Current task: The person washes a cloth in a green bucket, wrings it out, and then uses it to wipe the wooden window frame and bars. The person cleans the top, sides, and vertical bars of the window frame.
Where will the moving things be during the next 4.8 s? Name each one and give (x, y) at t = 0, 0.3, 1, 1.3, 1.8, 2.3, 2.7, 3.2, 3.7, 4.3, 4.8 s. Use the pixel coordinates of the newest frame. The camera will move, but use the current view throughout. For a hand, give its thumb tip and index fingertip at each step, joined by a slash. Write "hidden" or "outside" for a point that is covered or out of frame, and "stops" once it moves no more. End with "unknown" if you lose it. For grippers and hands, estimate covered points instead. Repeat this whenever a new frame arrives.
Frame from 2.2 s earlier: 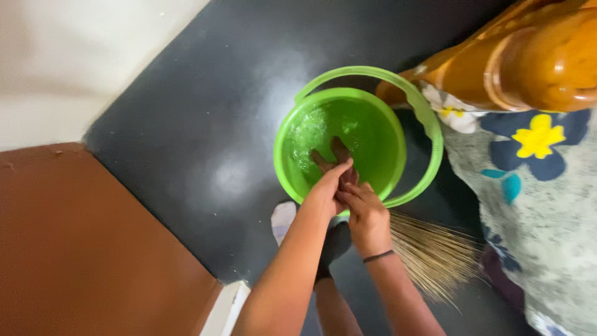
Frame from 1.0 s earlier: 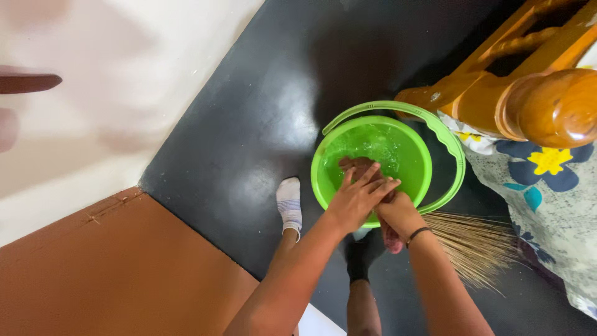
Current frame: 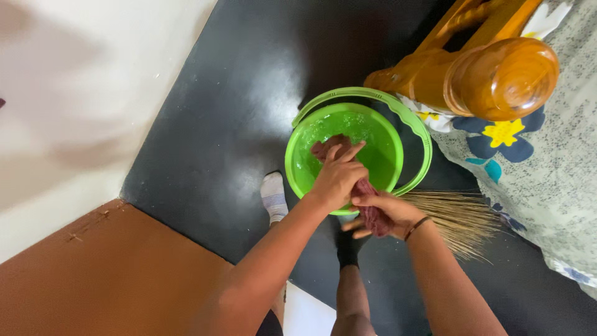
maroon cloth: (361, 187) (349, 185) (332, 178) (335, 189) (335, 165) (339, 185) (357, 179) (365, 153) (384, 127) (391, 99) (390, 93)
left hand: (356, 185)/(360, 182) (353, 182)/(353, 184) (323, 186)/(328, 184) (328, 198)/(336, 180) (343, 191)/(343, 176) (332, 197)/(332, 149) (363, 195)/(357, 167) (371, 185)/(407, 125) (388, 115)/(407, 102) (383, 99)/(384, 94) (379, 108)/(373, 102)
right hand: (353, 198)/(348, 198) (343, 209)/(345, 209) (342, 187)/(352, 184) (345, 222)/(361, 168) (317, 187)/(340, 175) (336, 199)/(353, 179) (351, 199)/(361, 170) (351, 172)/(353, 152) (362, 144)/(373, 134) (391, 97)/(397, 95) (391, 94)/(401, 91)

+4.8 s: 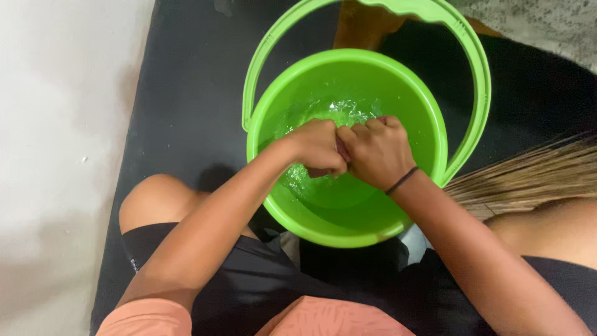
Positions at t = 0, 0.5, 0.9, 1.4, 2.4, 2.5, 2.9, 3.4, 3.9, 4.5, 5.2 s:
maroon cloth: (340, 151) (364, 148) (365, 151) (360, 142) (346, 104) (358, 95) (362, 124) (362, 156) (361, 167) (373, 141) (366, 152)
left hand: (335, 173)/(326, 168) (346, 147)/(376, 114) (349, 135)/(359, 128) (346, 148)/(347, 144) (344, 129)/(335, 113) (348, 119)/(347, 74) (335, 128)/(347, 100) (357, 182)/(352, 175) (366, 188)/(371, 180) (379, 175)/(372, 161) (354, 216)/(385, 127)
right hand: (343, 151)/(350, 144) (349, 152)/(353, 149) (350, 169)/(359, 170) (363, 144)/(369, 135) (357, 100)/(363, 90) (363, 98)/(375, 82) (367, 135)/(369, 127) (369, 157)/(373, 145) (372, 149)/(367, 137) (390, 149)/(424, 86) (359, 189)/(353, 166)

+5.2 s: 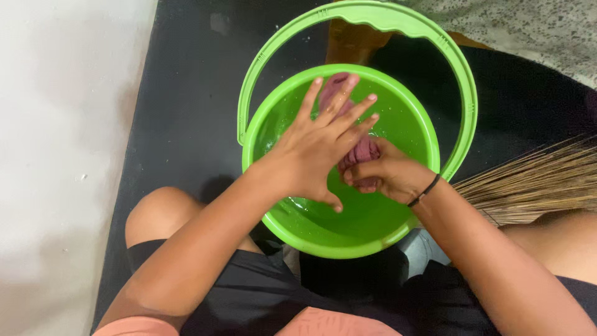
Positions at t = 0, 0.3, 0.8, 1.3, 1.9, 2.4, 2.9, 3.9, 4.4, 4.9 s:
maroon cloth: (354, 138) (341, 141) (328, 140) (347, 139) (337, 176) (335, 137) (343, 133) (348, 143) (344, 138) (341, 155)
left hand: (348, 200)/(372, 109) (348, 138)/(350, 130) (341, 139)/(340, 134) (347, 146)/(342, 147) (358, 174)/(353, 172) (329, 133)/(329, 125) (351, 127)/(358, 115) (329, 149)/(333, 143) (330, 148)/(333, 141) (332, 163)/(333, 159)
right hand: (351, 174)/(343, 153) (349, 178)/(345, 159) (347, 149)/(349, 129) (351, 134)/(356, 132) (348, 140)/(355, 137) (345, 141)/(333, 134) (344, 173)/(337, 171) (345, 154)/(352, 142) (345, 145)/(356, 136) (349, 158)/(356, 148)

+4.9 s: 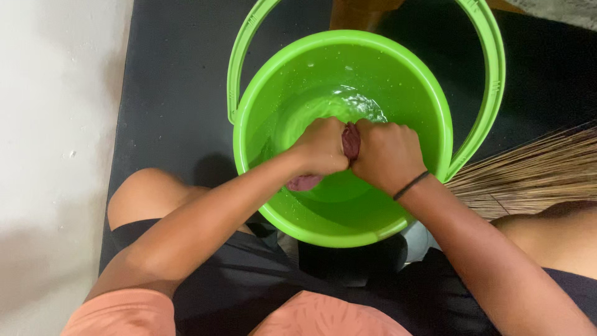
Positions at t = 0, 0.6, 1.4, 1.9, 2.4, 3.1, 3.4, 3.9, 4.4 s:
maroon cloth: (347, 146) (336, 118) (334, 166) (318, 199) (325, 172) (322, 136) (328, 153) (323, 163) (338, 161)
left hand: (338, 155)/(339, 150) (363, 131)/(358, 119) (325, 173)/(323, 154) (335, 199)/(333, 203) (326, 186)/(336, 190) (338, 191)/(321, 100) (330, 169)/(346, 142) (330, 156)/(328, 152) (331, 168)/(328, 167)
right hand: (356, 148)/(363, 138) (330, 168)/(335, 139) (342, 177)/(345, 164) (326, 169)/(331, 163) (336, 135)/(337, 114) (333, 184)/(330, 177) (336, 186)/(337, 172) (335, 161)/(336, 150) (344, 154)/(347, 152)

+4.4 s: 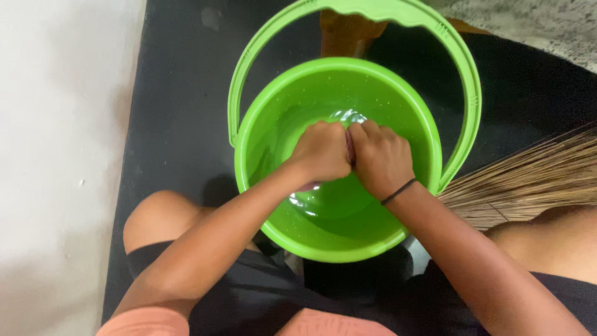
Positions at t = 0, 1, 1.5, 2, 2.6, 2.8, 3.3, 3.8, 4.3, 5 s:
maroon cloth: (347, 151) (339, 208) (328, 171) (339, 167) (332, 173) (321, 196) (326, 215) outside outside hidden
left hand: (340, 159)/(337, 158) (367, 203)/(363, 199) (340, 182)/(339, 178) (357, 174)/(354, 169) (326, 176)/(328, 178) (328, 186)/(323, 184) (332, 211)/(327, 204) outside outside unknown
right hand: (353, 144)/(356, 142) (357, 165)/(359, 158) (340, 159)/(337, 147) (350, 212)/(341, 199) (337, 174)/(338, 163) (334, 173)/(335, 166) (336, 199)/(330, 178) outside outside unknown

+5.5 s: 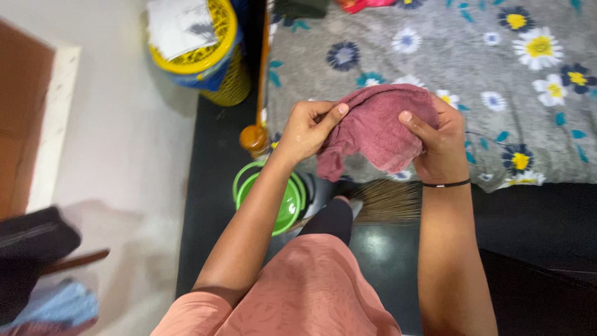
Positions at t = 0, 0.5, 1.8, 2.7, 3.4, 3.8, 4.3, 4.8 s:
maroon cloth: (381, 128) (427, 89) outside outside outside hidden hidden hidden
left hand: (342, 109)/(340, 120) (401, 68)/(400, 66) outside outside unknown
right hand: (404, 116)/(401, 94) (466, 98)/(478, 94) outside outside outside unknown

